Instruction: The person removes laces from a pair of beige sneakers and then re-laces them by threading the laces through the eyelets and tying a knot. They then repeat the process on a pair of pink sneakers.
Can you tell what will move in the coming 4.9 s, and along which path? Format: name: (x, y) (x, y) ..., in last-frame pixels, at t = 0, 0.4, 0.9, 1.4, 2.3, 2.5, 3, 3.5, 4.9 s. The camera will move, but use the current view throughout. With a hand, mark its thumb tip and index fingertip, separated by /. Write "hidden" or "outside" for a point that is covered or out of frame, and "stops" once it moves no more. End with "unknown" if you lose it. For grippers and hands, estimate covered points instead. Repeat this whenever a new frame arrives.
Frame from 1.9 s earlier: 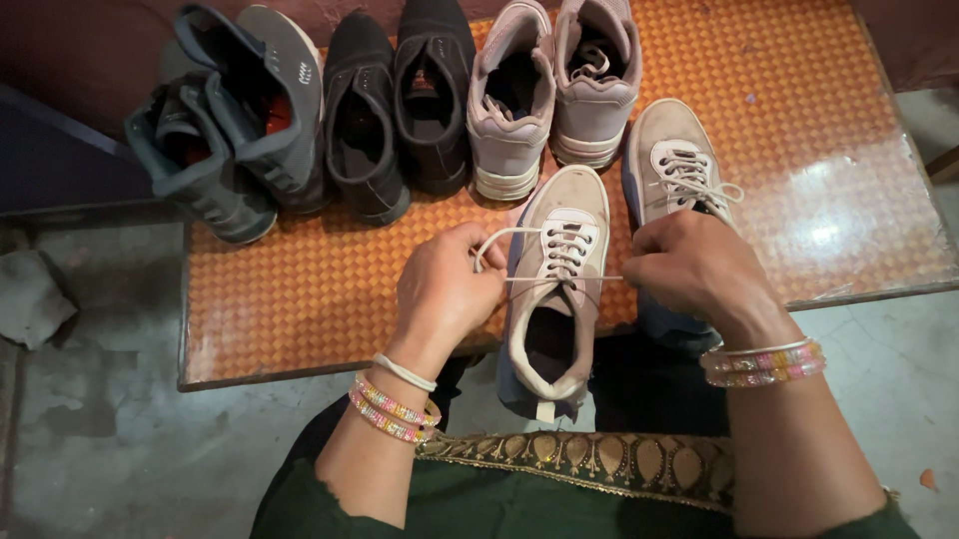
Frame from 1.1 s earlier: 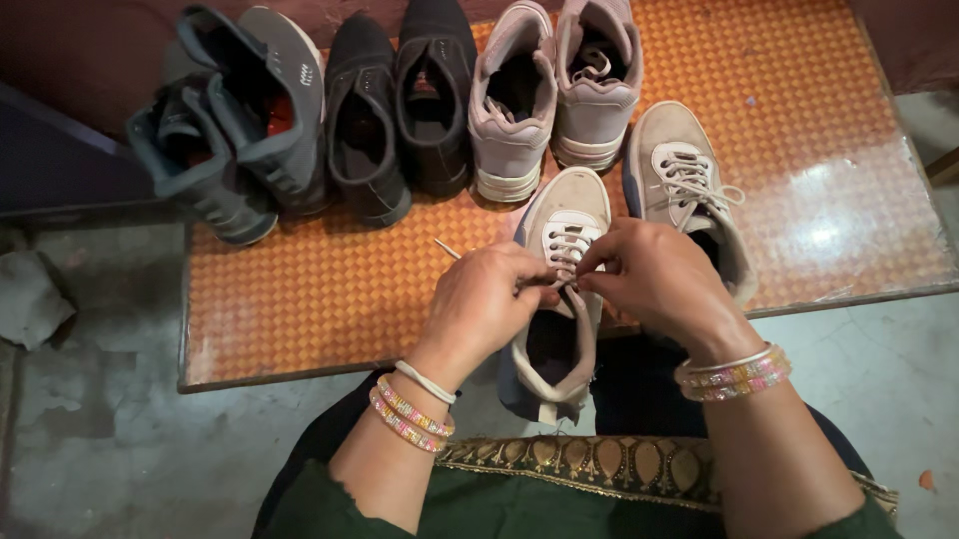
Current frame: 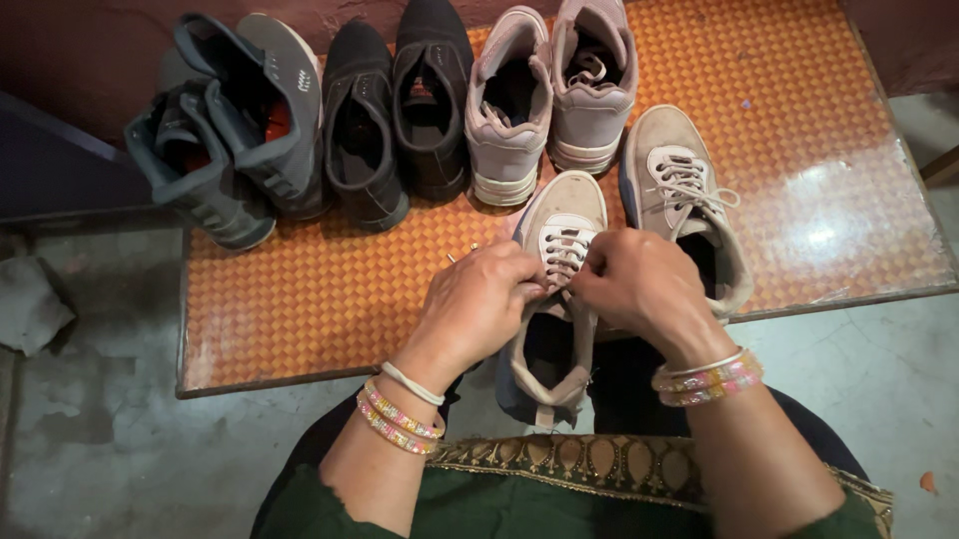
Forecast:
left hand: (535, 289)/(539, 282) (536, 276)/(530, 276) (563, 278)/(578, 265) (564, 283)/(568, 260) (549, 281)/(568, 268) (549, 288)/(578, 278) (561, 283)/(562, 264) (558, 278)/(561, 240) (556, 284)/(557, 269)
right hand: (581, 277)/(597, 276) (575, 270)/(591, 274) (590, 273)/(596, 267) (574, 253)/(602, 266) (583, 271)/(572, 263) (581, 273)/(570, 259) (575, 276)/(567, 257) (576, 272)/(578, 261) (575, 284)/(577, 270)

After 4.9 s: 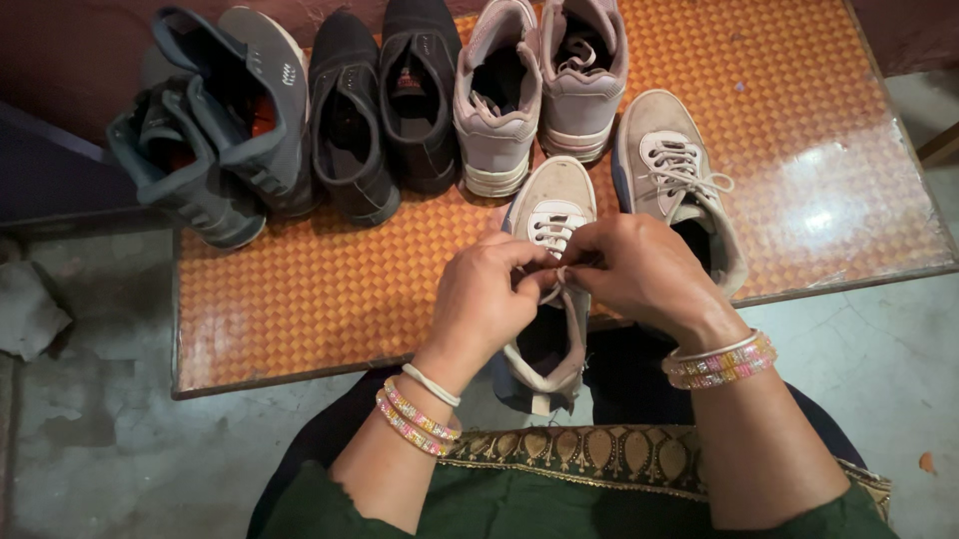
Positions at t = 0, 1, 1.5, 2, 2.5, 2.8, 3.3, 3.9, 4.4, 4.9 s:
beige sneaker with blue sole: (548, 284) (548, 284) (548, 284) (548, 284) (548, 284) (548, 284) (548, 284) (548, 284) (548, 284) (569, 262)
cream shoelace: (557, 269) (556, 257) (546, 260) (547, 267) (546, 269) (548, 264) (552, 267) (559, 258) (550, 256) (567, 237)
left hand: (550, 276)/(551, 260) (524, 269)/(534, 256) (518, 263)/(514, 256) (507, 270)/(501, 266) (510, 266)/(503, 260) (526, 293)/(496, 238) (529, 268)/(552, 257) (540, 237)/(535, 236) (522, 258)/(496, 214) (541, 313)/(520, 238)
right hand: (570, 275)/(572, 260) (577, 254)/(579, 239) (579, 248)/(593, 252) (589, 253)/(602, 254) (593, 258)/(608, 269) (588, 236)/(595, 240) (589, 248)/(595, 240) (593, 217)/(596, 238) (611, 202)/(616, 189) (621, 256)/(646, 252)

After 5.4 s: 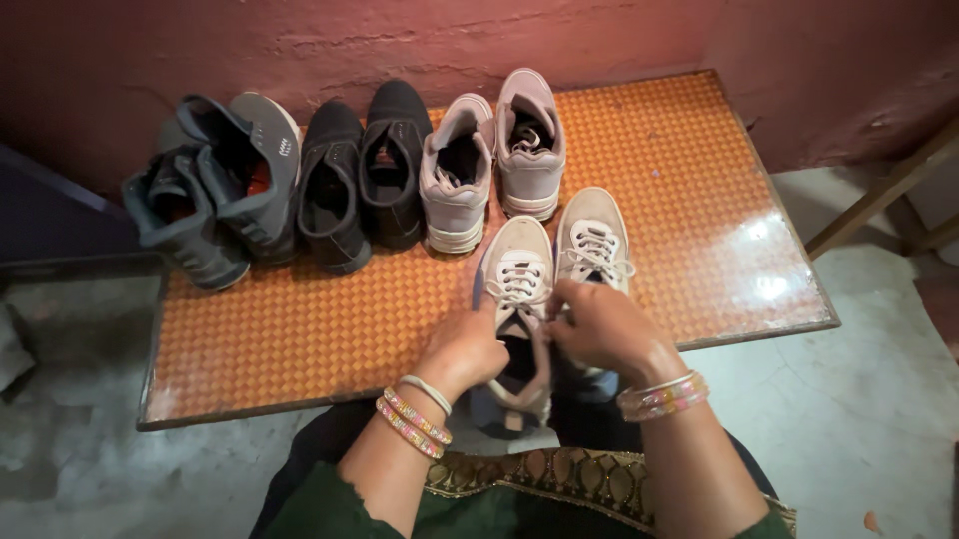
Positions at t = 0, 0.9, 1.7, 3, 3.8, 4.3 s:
beige sneaker with blue sole: (515, 317) (551, 291) (600, 221) (606, 124) stops
beige sneaker with blue sole: (593, 287) (638, 291) (684, 222) (673, 111) (680, 116) (680, 116)
pink sneaker: (457, 174) (457, 174) (457, 174) (457, 174) (463, 151) (450, 188)
pink sneaker: (529, 145) (529, 145) (529, 145) (529, 145) (537, 119) (532, 163)
left hand: (488, 349)/(486, 291) (516, 312)/(517, 288) (566, 286)/(546, 241) (518, 249)/(495, 204) (496, 251)/(470, 198) (481, 251)/(455, 198)
right hand: (547, 327)/(555, 314) (532, 386)/(556, 367) (577, 281)/(595, 265) (639, 159)/(639, 128) (486, 183)/(490, 180) (492, 244)/(494, 226)

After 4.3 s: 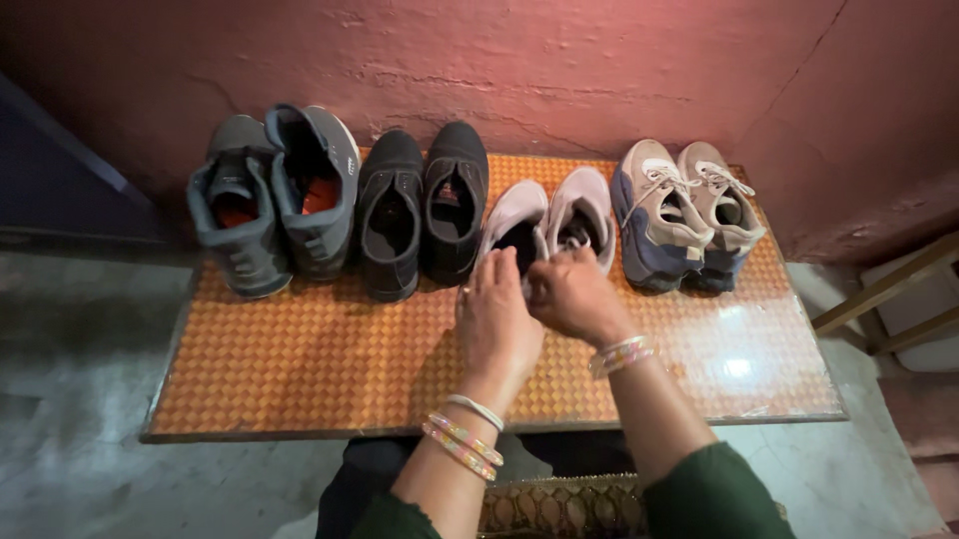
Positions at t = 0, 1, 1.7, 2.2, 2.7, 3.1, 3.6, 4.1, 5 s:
pink sneaker: (509, 247) (475, 318) (433, 332) stops
pink sneaker: (580, 232) (562, 338) (549, 339) (537, 348) (537, 339) (534, 340) (550, 361) stops
pink shoelace: (575, 237) (575, 237) (575, 237) (537, 356) (544, 343) (551, 331) (560, 315) (611, 269) (613, 264)
left hand: (524, 309)/(508, 254) (513, 337)/(500, 325) (508, 312)/(493, 313) (534, 384)/(523, 373) (527, 353)/(527, 348) (536, 361)/(530, 368) (529, 289)/(543, 288) (476, 245)/(488, 248) (494, 252)/(496, 247)
right hand: (530, 302)/(534, 285) (563, 330)/(577, 326) (558, 336)/(562, 307) (559, 338)/(557, 305) (548, 339)/(546, 324) (550, 334)/(548, 315) (603, 284)/(571, 273) (647, 250)/(630, 264) (703, 263)/(699, 247)

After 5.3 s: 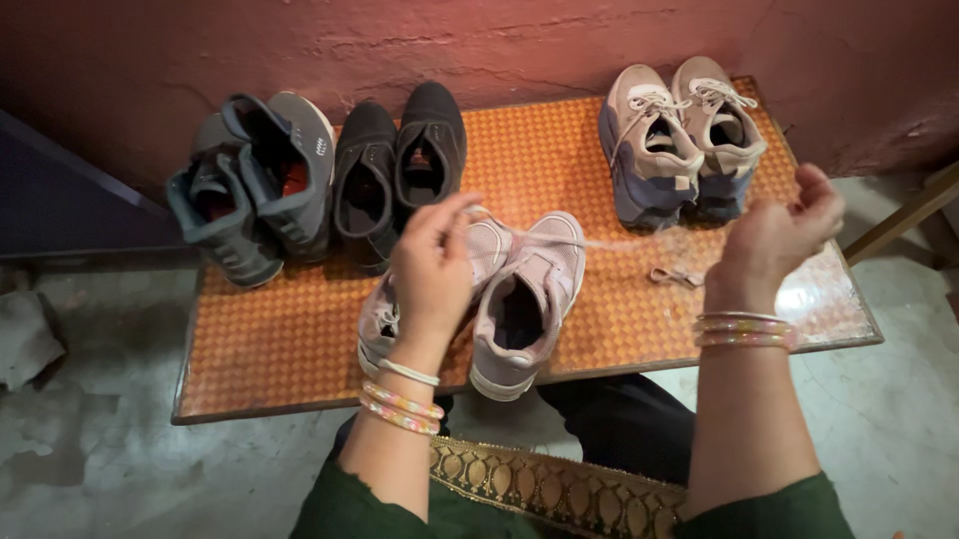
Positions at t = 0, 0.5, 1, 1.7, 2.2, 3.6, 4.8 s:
pink shoelace: (607, 246) (582, 234) (626, 256) (613, 310) (613, 324) (629, 311) (621, 315)
left hand: (464, 214)/(474, 195) (528, 240)/(523, 228) (503, 238)/(516, 227) (519, 302)/(547, 270) (530, 300)/(527, 299) (541, 303)/(532, 297) (528, 297)/(520, 298)
right hand: (769, 192)/(800, 158) (575, 235)/(565, 241) (632, 235)/(633, 231) (596, 251)/(606, 266) (585, 283)/(594, 281) (553, 298)/(571, 301) (538, 301)/(531, 289)

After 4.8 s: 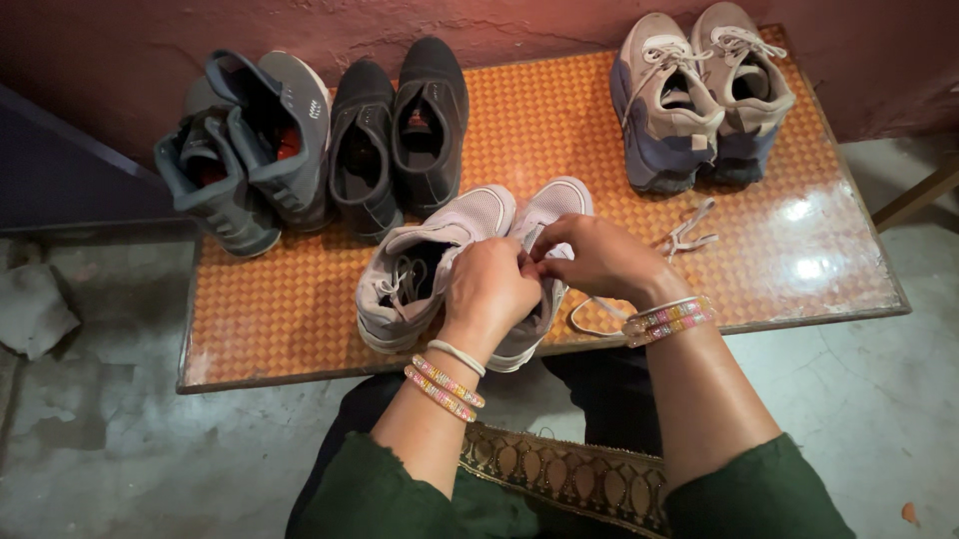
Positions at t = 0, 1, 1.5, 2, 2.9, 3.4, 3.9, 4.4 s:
pink shoelace: (629, 287) (620, 286) (591, 278) (571, 217) (571, 183) (577, 253) (506, 199) (518, 199)
left hand: (532, 268)/(523, 270) (506, 209)/(505, 211) (552, 261)/(540, 254) (538, 226)/(530, 228) (552, 260)/(557, 242) (550, 224)/(539, 232) (487, 187)/(474, 165) (544, 260)/(552, 254)
right hand: (542, 272)/(535, 260) (533, 255)/(536, 244) (521, 216)/(521, 212) (596, 156)/(611, 104) (609, 125)/(602, 131) (577, 226)/(560, 214) (568, 254)/(561, 245) (565, 262)/(569, 253)

